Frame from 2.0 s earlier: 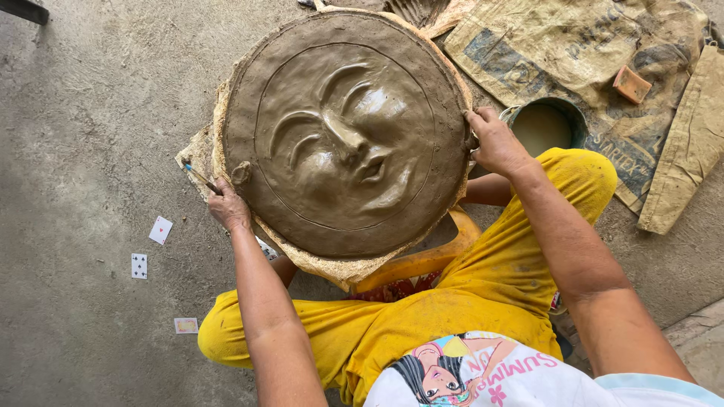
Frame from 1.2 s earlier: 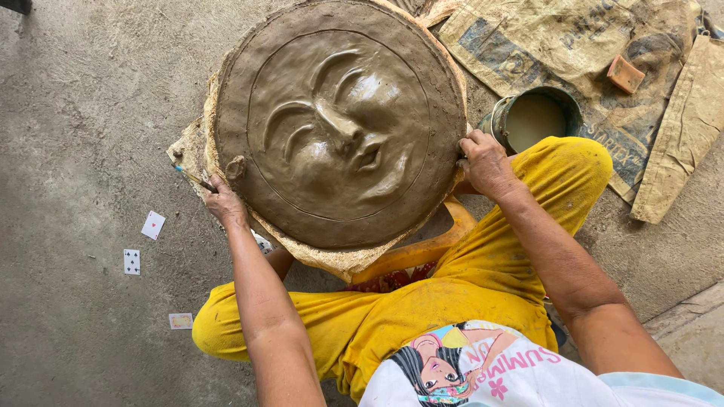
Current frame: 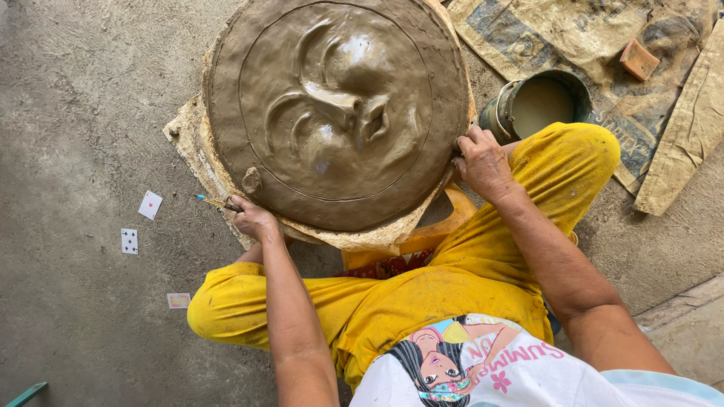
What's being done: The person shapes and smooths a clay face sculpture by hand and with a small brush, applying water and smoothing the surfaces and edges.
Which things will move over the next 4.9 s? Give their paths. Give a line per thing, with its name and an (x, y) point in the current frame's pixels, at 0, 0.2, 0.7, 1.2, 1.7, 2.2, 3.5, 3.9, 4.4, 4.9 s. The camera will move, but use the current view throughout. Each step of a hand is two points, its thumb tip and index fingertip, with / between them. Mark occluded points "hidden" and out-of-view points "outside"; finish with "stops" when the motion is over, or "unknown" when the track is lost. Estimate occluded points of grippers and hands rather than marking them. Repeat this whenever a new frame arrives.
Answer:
small blue-tipped paintbrush: (219, 203) (230, 213) (259, 237) (225, 250) (198, 182) (212, 212) (230, 215) (234, 219) (243, 226) (233, 214)
left hand: (233, 195)/(255, 209) (241, 203)/(255, 213) (270, 224)/(280, 228) (240, 239)/(246, 236) (217, 176)/(232, 166) (219, 200)/(236, 191) (241, 202)/(257, 187) (229, 210)/(244, 191) (249, 213)/(261, 199) (230, 202)/(247, 192)
right hand: (459, 163)/(459, 144) (458, 162)/(459, 144) (456, 159)/(456, 143) (465, 143)/(466, 129) (464, 134)/(464, 120) (464, 138)/(461, 126) (461, 141)/(458, 130) (462, 143)/(457, 131) (459, 148)/(458, 136) (457, 150)/(457, 139)

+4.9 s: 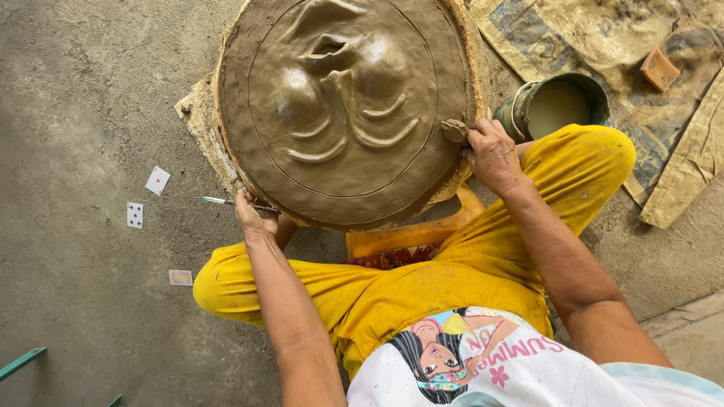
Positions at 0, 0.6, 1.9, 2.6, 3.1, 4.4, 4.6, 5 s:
round clay face sculpture: (345, 97) (346, 97) (349, 102) (354, 101) (354, 96) (364, 92) stops
small blue-tipped paintbrush: (240, 203) (255, 218) (246, 208) (278, 228) (253, 235) (178, 200) (174, 199) (186, 217)
small lump of clay: (454, 130) (454, 130) (454, 130) (454, 130) (454, 130) outside outside (549, 120)
left hand: (238, 192)/(255, 183) (256, 204)/(270, 188) (249, 194)/(264, 181) (276, 214)/(287, 200) (252, 220)/(261, 209) (174, 183)/(189, 166) (170, 184)/(183, 164) (185, 202)/(200, 176)
right hand: (467, 154)/(468, 143) (464, 159)/(466, 146) (471, 148)/(473, 135) (467, 163)/(470, 150) (492, 154)/(488, 163) outside outside (604, 87)/(568, 112)

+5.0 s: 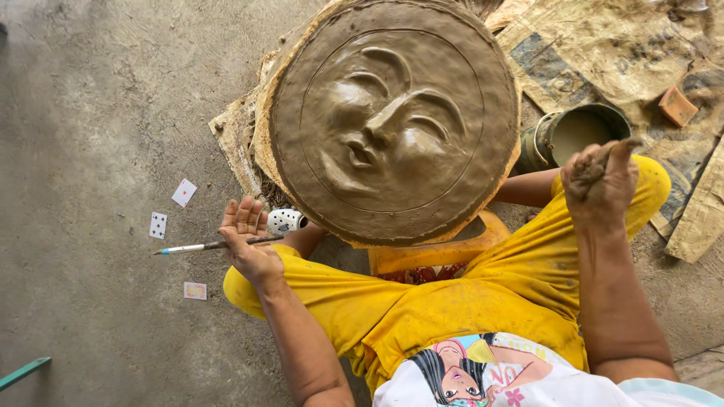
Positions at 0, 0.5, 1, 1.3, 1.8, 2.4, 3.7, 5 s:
small blue-tipped paintbrush: (218, 244) (226, 266) (413, 273) (412, 264) (444, 299) (423, 238) (231, 218) (229, 222)
small lump of clay: (589, 172) (635, 222) (501, 275) (438, 273) (464, 273) (607, 110) (580, 84) (580, 84)
left hand: (220, 230)/(234, 204) (216, 254)/(236, 225) (430, 271)/(428, 231) (435, 258)/(441, 238) (471, 301)/(472, 267) (448, 257)/(443, 233) (244, 208)/(248, 198) (237, 208)/(245, 199)
right hand: (638, 143)/(602, 164) (623, 196)/(630, 186) (489, 261)/(521, 229) (489, 283)/(492, 263) (493, 251)/(462, 232) (573, 125)/(586, 102) (514, 139)/(555, 104) (471, 158)/(506, 118)

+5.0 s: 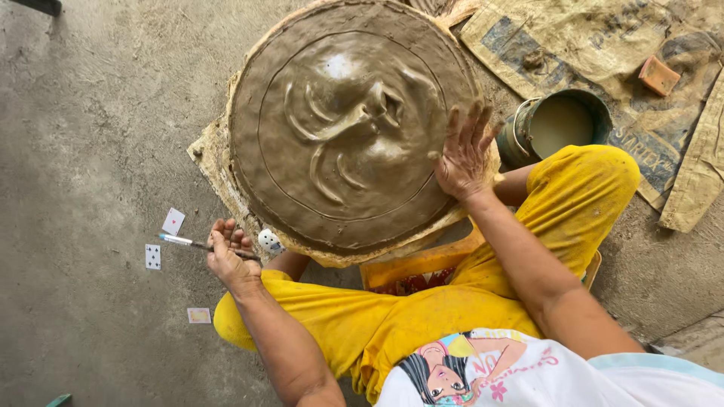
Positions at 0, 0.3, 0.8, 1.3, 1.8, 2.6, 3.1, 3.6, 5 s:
round clay face sculpture: (353, 124) (353, 127) (349, 129) (349, 134) (346, 134) (345, 139) (347, 139) stops
small blue-tipped paintbrush: (207, 246) (213, 235) (220, 229) stops
left hand: (213, 232)/(220, 222) (226, 222)/(230, 214) (232, 215)/(234, 206) stops
right hand: (430, 152)/(458, 107) (425, 162)/(453, 112) (421, 155)/(447, 108) (423, 161)/(448, 111) (438, 175)/(466, 122) (433, 175)/(459, 121) (426, 171)/(449, 120) (423, 165)/(443, 114) (439, 175)/(460, 124)

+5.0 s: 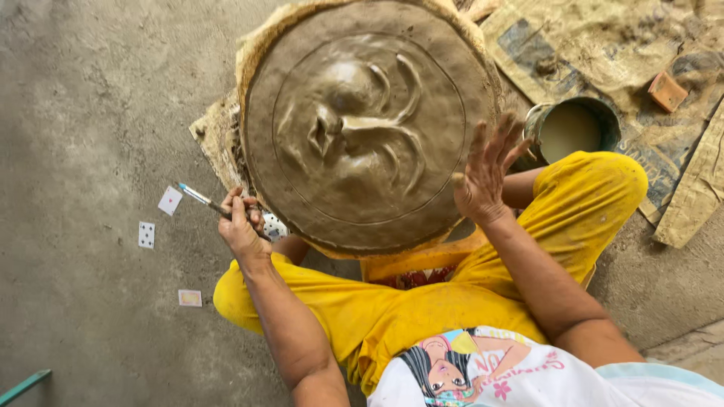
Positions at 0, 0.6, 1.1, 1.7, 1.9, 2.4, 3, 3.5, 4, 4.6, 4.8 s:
round clay face sculpture: (370, 127) (376, 130) (373, 129) (375, 126) (376, 125) (376, 121) (378, 123) (378, 121) stops
right hand: (453, 172)/(480, 123) (439, 177)/(461, 130) (451, 174)/(477, 126) (444, 180)/(468, 131) (444, 174)/(466, 126) (450, 183)/(473, 135) (442, 175)/(462, 133) (434, 181)/(454, 136) (442, 184)/(465, 138) (436, 185)/(458, 138) (440, 182)/(465, 135)

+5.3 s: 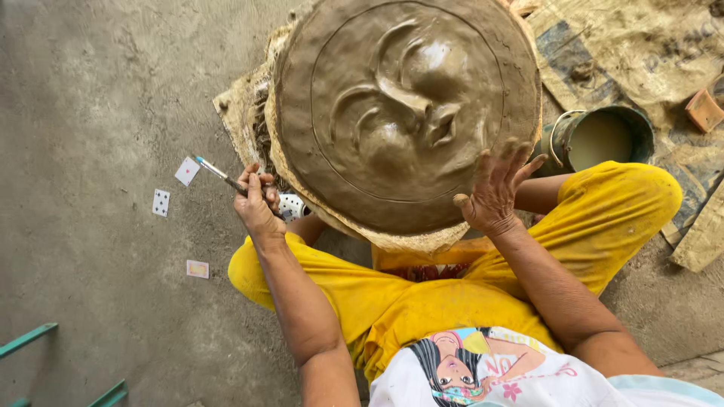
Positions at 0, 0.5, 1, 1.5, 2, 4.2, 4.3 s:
round clay face sculpture: (407, 106) (403, 105) (403, 104) (397, 106) (399, 106) (303, 171) (303, 171)
orange wooden block paddle: (705, 111) (705, 111) (705, 111) (705, 111) (705, 111) outside outside
left hand: (252, 174)/(255, 165) (252, 172)/(256, 162) (251, 175)/(255, 166) (251, 173)/(253, 165) (255, 174)/(249, 164) (229, 220)/(225, 211) (227, 222)/(222, 213)
right hand: (457, 193)/(488, 149) (458, 182)/(486, 139) (455, 175)/(474, 130) (456, 176)/(480, 133) (463, 176)/(487, 131) outside outside

